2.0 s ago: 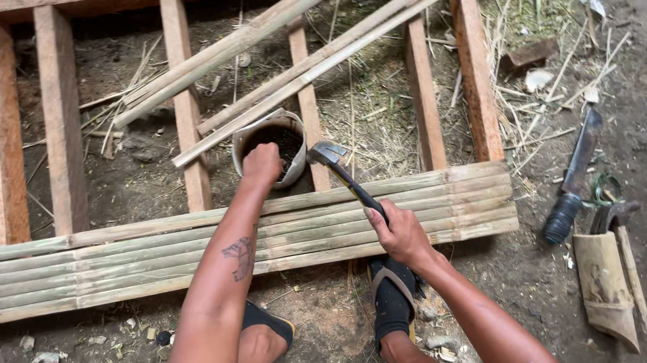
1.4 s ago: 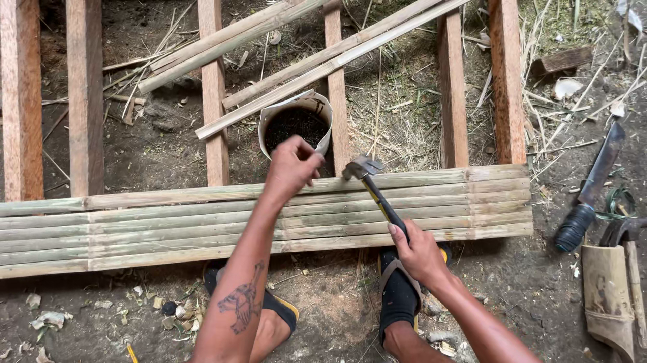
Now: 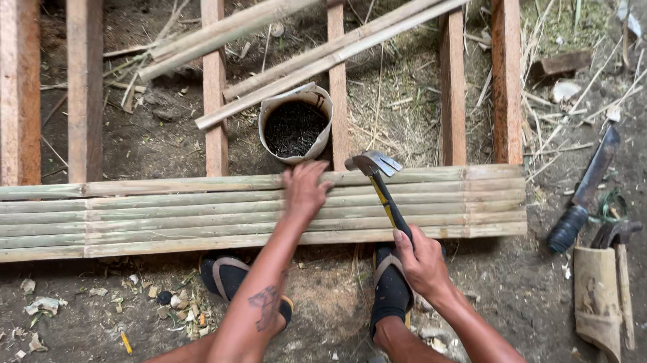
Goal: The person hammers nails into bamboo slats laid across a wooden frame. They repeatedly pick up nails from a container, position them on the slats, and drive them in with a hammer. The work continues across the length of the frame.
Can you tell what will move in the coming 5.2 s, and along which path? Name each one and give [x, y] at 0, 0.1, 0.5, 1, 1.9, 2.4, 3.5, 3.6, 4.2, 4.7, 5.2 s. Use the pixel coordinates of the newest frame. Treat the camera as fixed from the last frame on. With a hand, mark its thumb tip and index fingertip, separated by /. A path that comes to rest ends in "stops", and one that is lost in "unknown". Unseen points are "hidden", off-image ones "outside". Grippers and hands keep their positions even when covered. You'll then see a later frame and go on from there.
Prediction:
claw hammer with yellow and black handle: [384, 196] [398, 197] [419, 173] [407, 191] [372, 180] [369, 177] [216, 195] [214, 202] [238, 209] [203, 194] [216, 189]
left hand: [336, 179]/[330, 167] [328, 182]/[323, 171] [329, 177]/[320, 166] [330, 176]/[317, 164] [302, 130]/[302, 123] [287, 131]/[288, 129] [204, 177]/[207, 175] [206, 176]/[209, 176] [171, 161]/[164, 188] [166, 162]/[168, 178] [162, 163]/[167, 179]
right hand: [401, 231]/[403, 241] [414, 238]/[412, 246] [421, 219]/[411, 227] [412, 227]/[406, 230] [386, 216]/[391, 225] [388, 210]/[395, 227] [226, 241]/[241, 250] [213, 245]/[231, 254] [243, 241]/[261, 252] [195, 224]/[217, 236] [221, 216]/[238, 232]

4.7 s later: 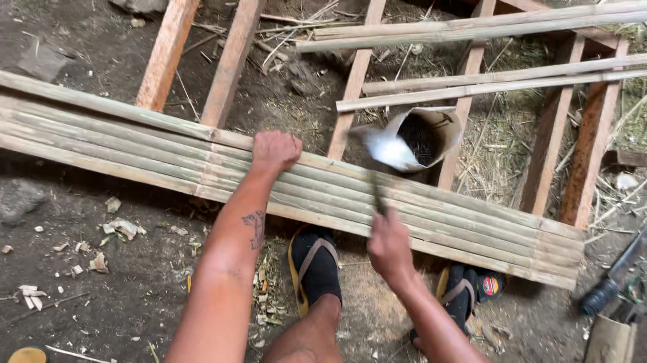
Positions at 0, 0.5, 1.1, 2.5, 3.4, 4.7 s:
claw hammer with yellow and black handle: [380, 184] [364, 179] [387, 194] [249, 155] [229, 137] [234, 127]
left hand: [294, 136]/[282, 150] [294, 136]/[284, 151] [293, 132]/[283, 146] [165, 133]/[167, 137] [182, 125]/[186, 126] [168, 86]/[170, 97]
right hand: [371, 207]/[371, 222] [366, 204]/[368, 222] [388, 229]/[391, 241] [265, 187]/[279, 192] [244, 166]/[262, 180] [251, 162]/[266, 169]

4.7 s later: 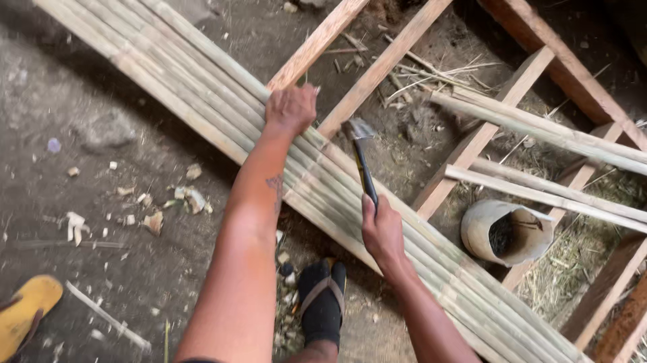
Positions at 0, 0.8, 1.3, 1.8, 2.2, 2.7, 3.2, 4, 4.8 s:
claw hammer with yellow and black handle: [363, 164] [434, 245] [425, 240] [435, 268] [340, 155] [304, 134] [304, 121] [312, 131] [298, 117]
left hand: [314, 94]/[305, 102] [361, 106]/[364, 90] [493, 253]/[489, 254] [507, 233]/[504, 230] [260, 107]/[254, 95] [262, 97]/[265, 96] [250, 91]/[257, 83] [260, 54]/[252, 74] [257, 54]/[250, 72]
right hand: [364, 204]/[370, 216] [419, 267]/[417, 283] [406, 283]/[402, 278] [417, 273]/[414, 288] [345, 193]/[355, 195] [321, 167]/[331, 187] [325, 154]/[335, 165] [315, 164]/[317, 159] [327, 151]/[337, 154]

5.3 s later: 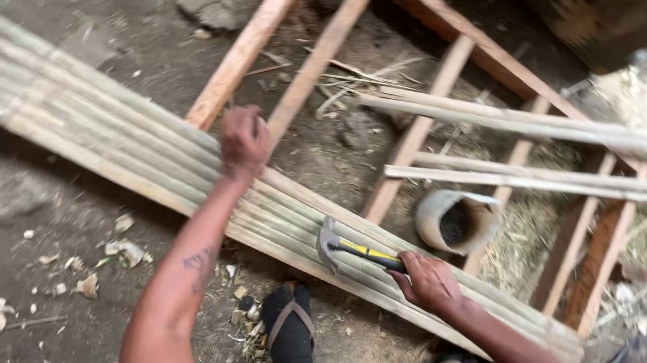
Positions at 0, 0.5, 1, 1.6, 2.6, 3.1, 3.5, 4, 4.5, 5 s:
claw hammer with yellow and black handle: [362, 251] [442, 295] [459, 287] stops
long bamboo slat: [521, 183] outside [598, 191] [607, 204] [595, 227] [560, 210] [526, 200] [512, 229] [453, 240] [436, 241]
left hand: [261, 121]/[260, 113] [417, 193]/[418, 188] [452, 190]/[450, 178] [474, 184]/[457, 185] [419, 197]/[396, 208] [524, 205]/[523, 177] [451, 189]/[437, 185] [393, 194]/[406, 171] [343, 176]/[331, 174] [432, 205]/[413, 217]
right hand: [391, 272]/[402, 258] [457, 304]/[463, 292] [491, 256]/[488, 259] [502, 253]/[493, 254] [566, 210]/[560, 209] [467, 195]/[463, 189] [538, 236]/[532, 224] [511, 230]/[507, 221] [487, 279]/[503, 258] [463, 249]/[468, 242]

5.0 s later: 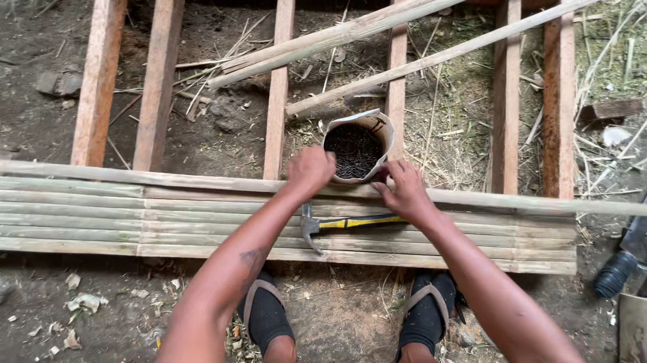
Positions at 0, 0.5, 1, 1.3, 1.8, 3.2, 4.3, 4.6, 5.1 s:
claw hammer with yellow and black handle: [349, 223] [349, 223] [349, 223] [349, 223] [507, 233] [577, 231] [468, 199] [570, 218] [635, 267]
long bamboo slat: [318, 191] [314, 189] [324, 176] [325, 192] [344, 186] [335, 195] [323, 191] [323, 191] [359, 196]
left hand: [331, 152]/[320, 173] [315, 165]/[305, 187] [223, 141]/[213, 153] [322, 174]/[312, 178] [447, 156]/[437, 158] [458, 187]/[437, 197] [363, 128]/[356, 123] [476, 172]/[476, 168] [552, 215]/[553, 214]
right hand: [378, 182]/[385, 172] [425, 188]/[440, 192] [445, 173]/[454, 170] [379, 209]/[387, 204] [487, 244]/[494, 242] [551, 213]/[554, 212] [445, 225]/[440, 217] [529, 242]/[521, 235] [591, 287]/[572, 294]

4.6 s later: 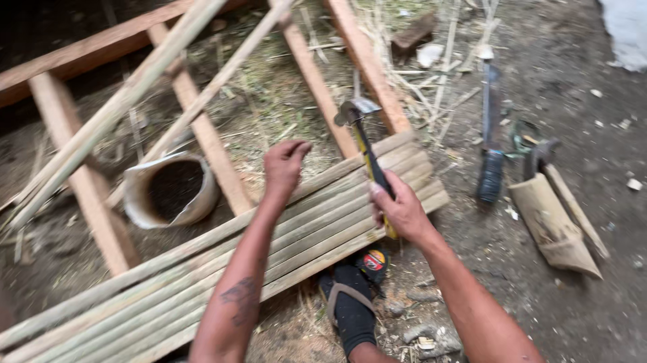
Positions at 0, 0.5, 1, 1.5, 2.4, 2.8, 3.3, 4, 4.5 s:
claw hammer with yellow and black handle: [369, 156] [457, 163] [445, 165] [441, 187] [463, 143] [449, 143] [441, 157] [263, 192] [281, 192]
long bamboo slat: [222, 233] [254, 215] [259, 212] [276, 203] [260, 214] [261, 214] [253, 218] [199, 241] [199, 241]
left hand: [307, 146]/[307, 143] [411, 139]/[412, 137] [405, 141]/[406, 135] [406, 144]/[397, 145] [404, 145]/[396, 146] [403, 145]/[397, 145] [398, 144]/[396, 144] [198, 185]/[192, 177] [184, 173]/[180, 171]
right hand: [374, 187]/[372, 182] [458, 189]/[453, 202] [440, 192]/[439, 198] [438, 212]/[436, 220] [464, 171]/[463, 184] [450, 171]/[448, 185] [441, 183]/[440, 191] [288, 214]/[301, 222] [301, 215]/[315, 227]

